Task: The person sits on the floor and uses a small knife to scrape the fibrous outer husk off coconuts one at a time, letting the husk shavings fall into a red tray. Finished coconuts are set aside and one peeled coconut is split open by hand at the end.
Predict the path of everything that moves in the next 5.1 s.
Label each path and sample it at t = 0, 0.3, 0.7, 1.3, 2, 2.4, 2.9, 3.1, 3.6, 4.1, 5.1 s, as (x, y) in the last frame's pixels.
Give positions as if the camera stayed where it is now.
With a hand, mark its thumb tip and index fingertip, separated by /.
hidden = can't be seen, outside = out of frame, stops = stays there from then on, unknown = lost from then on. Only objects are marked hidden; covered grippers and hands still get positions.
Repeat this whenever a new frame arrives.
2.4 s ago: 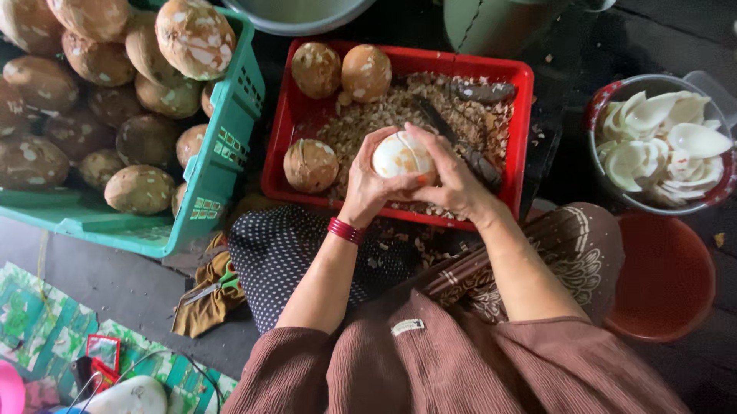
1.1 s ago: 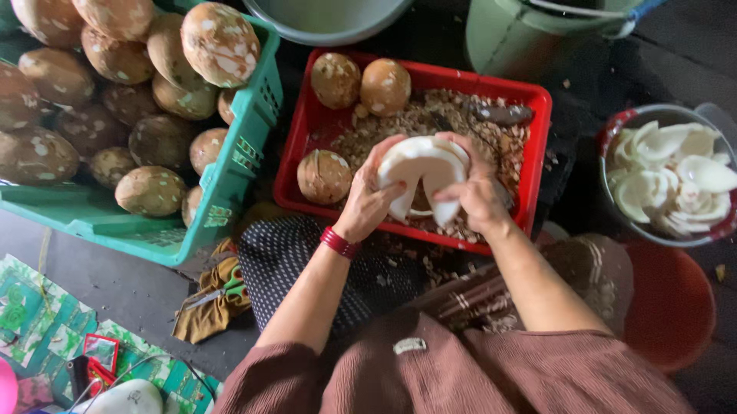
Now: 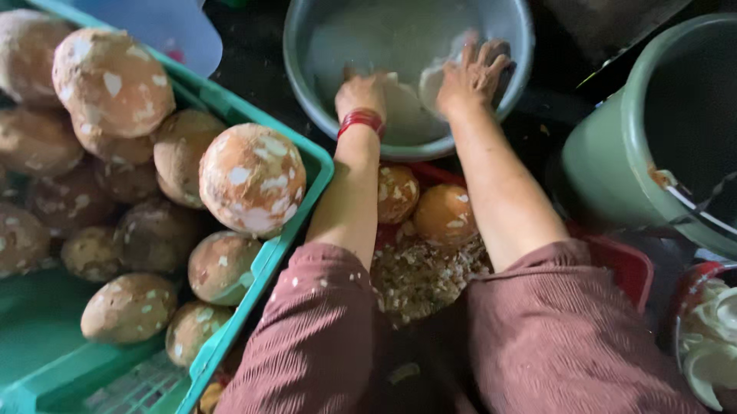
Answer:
white peeled coconut flesh: (417, 92) (426, 91) (408, 99) (431, 66) (588, 322) (713, 390) (707, 343) hidden hidden hidden hidden
orange-brown coconut: (446, 214) (446, 214) (446, 214) (446, 214) (446, 214) (446, 214) (446, 214) (446, 214) (446, 214) (447, 198) (479, 294)
small black peeler: hidden hidden hidden hidden (520, 378) (520, 378) (520, 378) (520, 378) (520, 378) (520, 378) (510, 309)
left hand: (387, 83)/(383, 72) (383, 94)/(392, 74) (377, 86)/(376, 85) (380, 74)/(368, 40) (523, 329)/(533, 277) (429, 296)/(429, 249) (382, 270)/(380, 235) (379, 250)/(374, 217) (384, 232)/(374, 201) (413, 213)/(415, 176) (476, 303)/(449, 222)
right hand: (418, 94)/(428, 69) (429, 114)/(432, 69) (421, 116)/(417, 59) (485, 83)/(484, 46) (619, 335)/(593, 301) outside/(721, 353) outside (704, 312)/(721, 300) (458, 283)/(454, 251) (534, 294)/(535, 276) (492, 300)/(493, 267)

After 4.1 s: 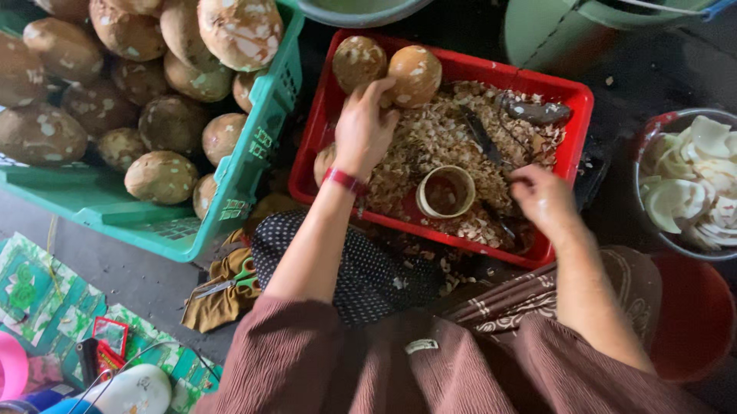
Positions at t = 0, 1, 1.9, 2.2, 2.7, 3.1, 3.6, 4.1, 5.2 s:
orange-brown coconut: (413, 76) (440, 131) (457, 173) (456, 172) (451, 180) (450, 183) (447, 187) (444, 184) (446, 179)
dark-bladed knife: (488, 147) (488, 147) (488, 147) (488, 147) (488, 147) (488, 147) (488, 147) (496, 161) (496, 174)
small black peeler: (497, 222) (492, 194) (487, 190) (492, 182) (496, 177) (509, 165) (453, 128) stops
left hand: (392, 115)/(388, 76) (450, 167)/(417, 96) (476, 182)/(463, 145) (474, 180)/(471, 152) (463, 197)/(436, 127) (451, 218)/(435, 146) (446, 224)/(427, 145) (442, 226)/(420, 139) (454, 207)/(421, 128)
right hand: (515, 187)/(515, 172) (479, 201)/(477, 171) (471, 195)/(476, 172) (480, 184)/(488, 166) (479, 182)/(483, 163) (500, 165)/(499, 153) (588, 155)/(588, 147) (498, 170)/(497, 155) (481, 187)/(482, 158)

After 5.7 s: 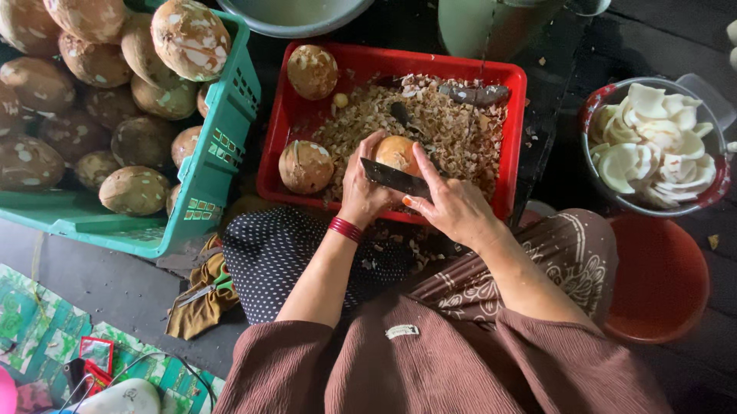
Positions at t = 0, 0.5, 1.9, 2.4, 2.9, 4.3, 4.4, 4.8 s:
dark-bladed knife: (405, 183) (408, 179) (408, 162) (419, 176) (413, 153) (413, 169) (414, 167) (457, 205)
left hand: (413, 189)/(381, 131) (414, 199)/(386, 131) (422, 193)/(391, 134) (419, 197)/(392, 138) (422, 201)/(395, 141) (427, 193)/(389, 135) (426, 190)/(387, 134) (418, 180)/(382, 142)
right hand: (409, 203)/(423, 140) (410, 205)/(429, 140) (411, 166)/(429, 146) (417, 191)/(436, 145) (415, 164)/(432, 149) (415, 187)/(433, 144) (411, 182)/(430, 141) (434, 148)/(428, 150)

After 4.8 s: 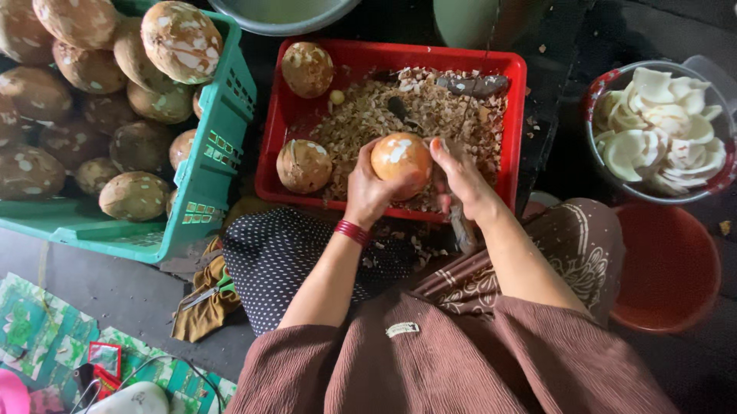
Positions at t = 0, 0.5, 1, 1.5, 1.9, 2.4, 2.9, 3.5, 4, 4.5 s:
dark-bladed knife: (451, 198) (397, 176) (418, 148) (426, 127) (443, 179) (451, 193) (454, 187) (445, 171) (442, 175) (418, 142)
left hand: (417, 174)/(379, 137) (420, 181)/(389, 127) (424, 187)/(389, 131) (431, 187)/(387, 134) (427, 196)/(390, 128) (425, 196)/(398, 133) (421, 198)/(378, 131) (421, 194)/(372, 130) (418, 191)/(379, 134) (420, 191)/(386, 132)
right hand: (431, 141)/(426, 143) (407, 191)/(432, 141) (418, 157)/(430, 125) (423, 135)/(427, 144) (425, 159)/(426, 146) (434, 142)/(429, 167) (449, 135)/(443, 158) (445, 138)/(429, 151) (435, 149)/(425, 147) (416, 170)/(428, 132)

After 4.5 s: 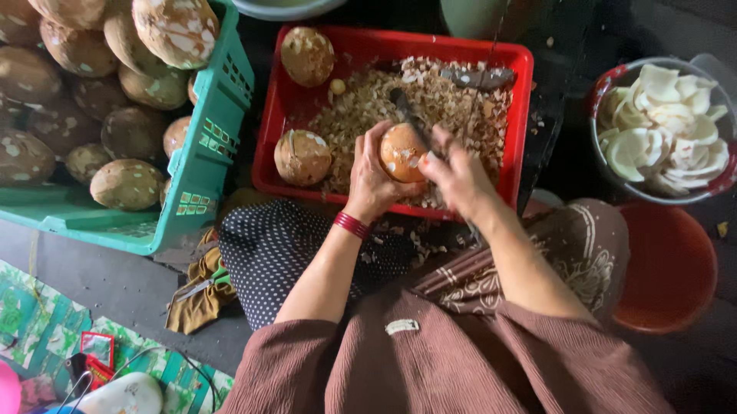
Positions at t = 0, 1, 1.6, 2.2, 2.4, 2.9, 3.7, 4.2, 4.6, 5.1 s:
dark-bladed knife: (421, 136) (430, 116) (402, 151) (446, 178) (404, 154) (411, 148) (409, 145) (409, 148) (419, 130) (447, 179)
right hand: (419, 165)/(431, 126) (422, 140)/(436, 134) (411, 165)/(431, 125) (434, 133)/(428, 143) (412, 159)/(432, 129) (414, 163)/(434, 131) (412, 158)/(433, 133) (411, 162)/(432, 129) (418, 148)/(430, 145) (436, 136)/(430, 146)

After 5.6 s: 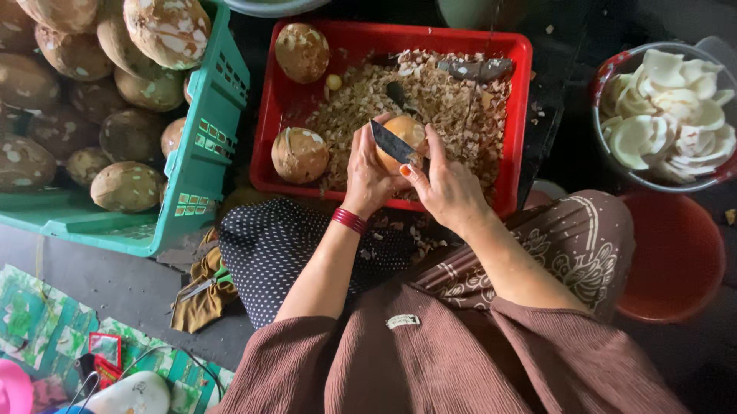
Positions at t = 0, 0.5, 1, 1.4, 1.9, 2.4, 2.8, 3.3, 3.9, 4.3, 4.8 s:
dark-bladed knife: (400, 149) (407, 137) (417, 130) (394, 142) (444, 166) (396, 168) (404, 159) (405, 162) (448, 176) (414, 133) (436, 140)
left hand: (420, 175)/(387, 117) (421, 169)/(385, 117) (425, 173)/(389, 117) (422, 160)/(392, 116) (424, 173)/(375, 117) (413, 161)/(381, 112) (417, 170)/(383, 117) (418, 169)/(383, 119) (427, 183)/(384, 120) (425, 173)/(388, 116) (425, 182)/(390, 118)
right hand: (408, 166)/(432, 126) (412, 154)/(432, 128) (413, 152)/(429, 127) (403, 157)/(430, 127) (439, 123)/(427, 132) (398, 181)/(431, 125) (403, 174)/(432, 120) (407, 175)/(433, 122) (431, 138)/(433, 144) (415, 158)/(435, 136) (433, 132)/(434, 142)

